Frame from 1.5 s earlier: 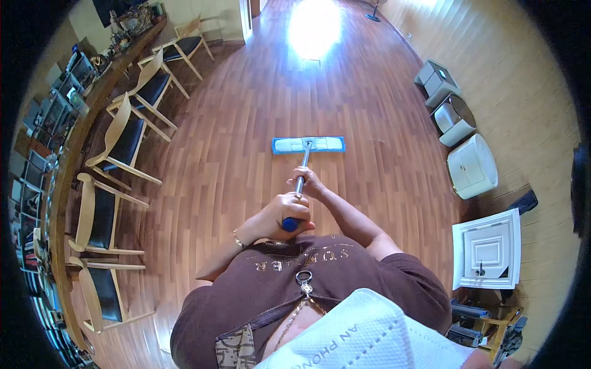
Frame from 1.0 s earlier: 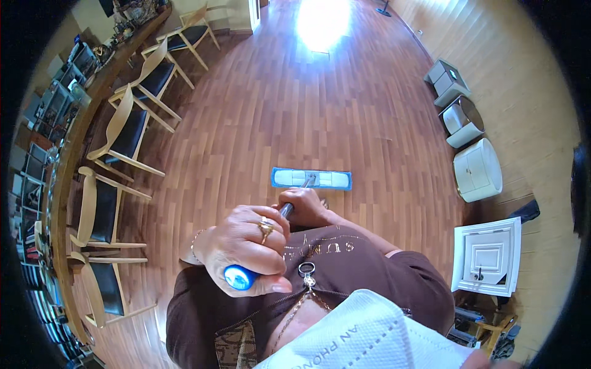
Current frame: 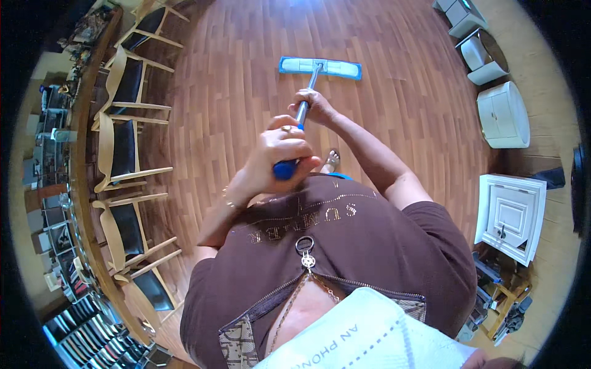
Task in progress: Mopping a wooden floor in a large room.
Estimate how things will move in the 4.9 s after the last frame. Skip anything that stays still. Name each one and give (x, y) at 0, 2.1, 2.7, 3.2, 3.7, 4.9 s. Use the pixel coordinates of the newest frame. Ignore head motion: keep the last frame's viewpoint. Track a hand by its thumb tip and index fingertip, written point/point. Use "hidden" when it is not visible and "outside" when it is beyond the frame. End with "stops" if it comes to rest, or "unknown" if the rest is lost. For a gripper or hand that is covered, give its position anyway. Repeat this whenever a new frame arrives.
blue flat mop with metal handle: (312, 85) outside outside outside outside outside
left hand: (316, 164)/(306, 163) outside outside outside outside outside
right hand: (291, 111)/(299, 109) (282, 5)/(290, 6) outside outside outside outside

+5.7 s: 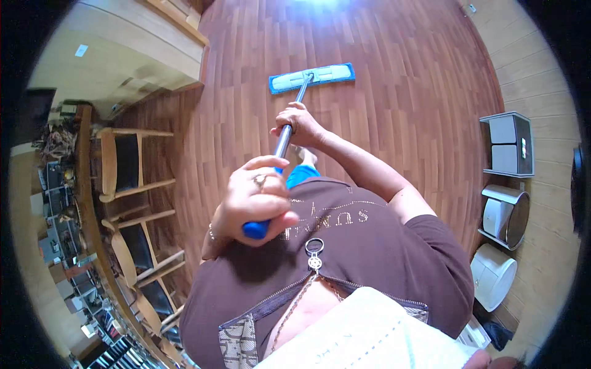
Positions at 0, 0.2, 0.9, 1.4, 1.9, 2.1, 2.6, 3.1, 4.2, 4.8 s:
blue flat mop with metal handle: (300, 97) (293, 60) (253, 19) outside outside outside outside outside outside outside
left hand: (297, 216)/(284, 211) (301, 127)/(289, 123) (205, 59)/(198, 55) (264, 5)/(253, 6) outside outside outside outside outside outside
right hand: (274, 135)/(284, 131) (280, 92)/(288, 88) (248, 68)/(259, 66) (266, 25)/(274, 22) (265, 2)/(272, 1) outside outside outside outside unknown

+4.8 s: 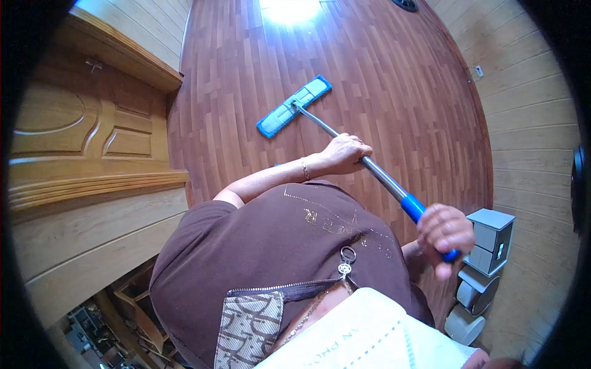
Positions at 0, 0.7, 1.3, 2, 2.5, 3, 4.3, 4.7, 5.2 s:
blue flat mop with metal handle: (328, 129) (285, 37) (281, 24) outside outside outside outside outside outside
left hand: (363, 164)/(360, 158) (314, 72)/(311, 70) (320, 69)/(316, 65) (301, 4)/(301, 3) outside outside outside outside outside
right hand: (435, 283)/(435, 250) (303, 69)/(312, 73) (307, 21)/(323, 28) outside outside outside outside outside outside

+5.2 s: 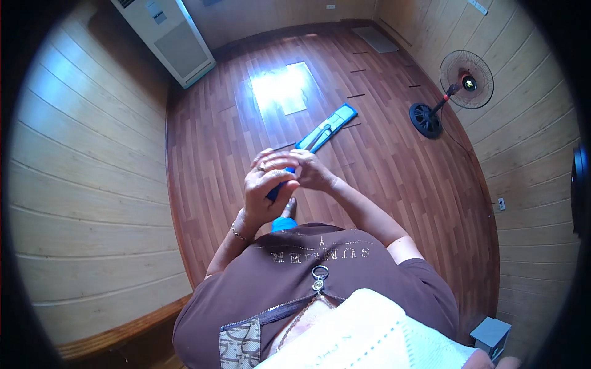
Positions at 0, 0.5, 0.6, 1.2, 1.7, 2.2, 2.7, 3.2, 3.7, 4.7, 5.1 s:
blue flat mop with metal handle: (311, 145) (312, 141) (319, 151) (308, 149) (328, 156) (385, 213) (407, 256) (443, 311) (478, 307) (459, 368) outside
left hand: (301, 186)/(296, 179) (255, 185)/(256, 178) (242, 181)/(246, 171) (231, 88)/(239, 90) (267, 34)/(284, 43) (339, 132)/(347, 127) (400, 95)/(407, 124) (482, 263)/(483, 257) (514, 239)/(514, 248) (495, 352)/(494, 351) (493, 365)/(494, 360)
right hand: (285, 179)/(286, 167) (282, 157)/(286, 155) (284, 159)/(286, 159) (296, 144)/(299, 147) (315, 143)/(322, 140) (378, 200)/(378, 200) (395, 211)/(398, 212) (431, 280)/(429, 284) (454, 277)/(449, 283) (451, 337)/(449, 340) (451, 348)/(448, 352)

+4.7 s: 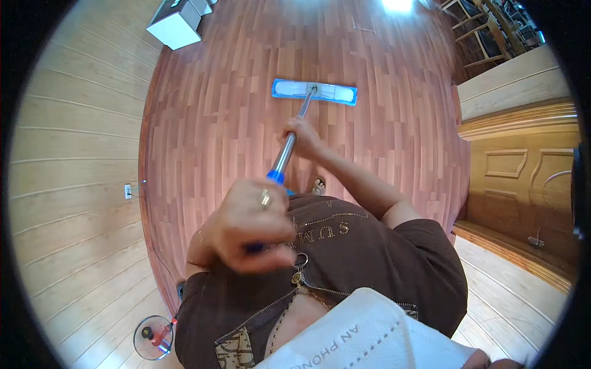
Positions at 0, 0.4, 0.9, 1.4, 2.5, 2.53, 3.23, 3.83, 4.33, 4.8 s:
blue flat mop with metal handle: (302, 112) (298, 71) (296, 23) (283, 5) outside outside outside outside outside outside
left hand: (291, 260)/(280, 240) (281, 192)/(257, 169) (307, 48)/(290, 46) (275, 12)/(259, 9) (352, 12)/(354, 9) (354, 14)/(354, 11) (339, 0)/outside outside outside outside
right hand: (281, 139)/(286, 137) (281, 111)/(287, 108) (299, 52)/(302, 52) (282, 45)/(289, 44) outside outside outside outside outside outside

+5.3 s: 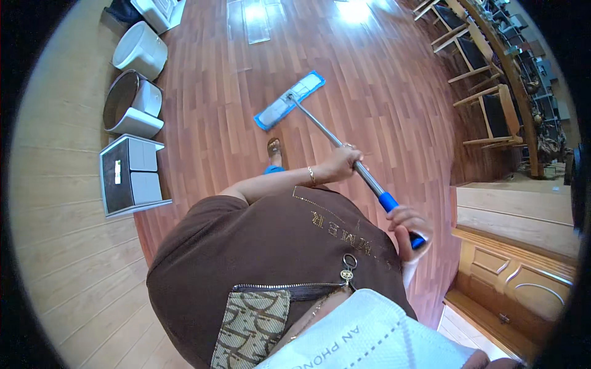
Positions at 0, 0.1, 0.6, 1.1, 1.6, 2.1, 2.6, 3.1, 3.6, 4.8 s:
blue flat mop with metal handle: (330, 136) (331, 131) (290, 60) (294, 39) (308, 24) outside outside outside outside outside
left hand: (361, 168)/(356, 166) (363, 167)/(355, 163) (321, 94)/(313, 90) (333, 75)/(323, 73) (341, 60)/(339, 57) (328, 25)/(328, 25) (330, 22)/(326, 21) (315, 13)/(315, 12) outside outside
right hand: (393, 225)/(397, 232) (398, 219)/(400, 228) (328, 94)/(333, 102) (339, 56)/(342, 62) (377, 25)/(376, 37) outside outside outside outside outside

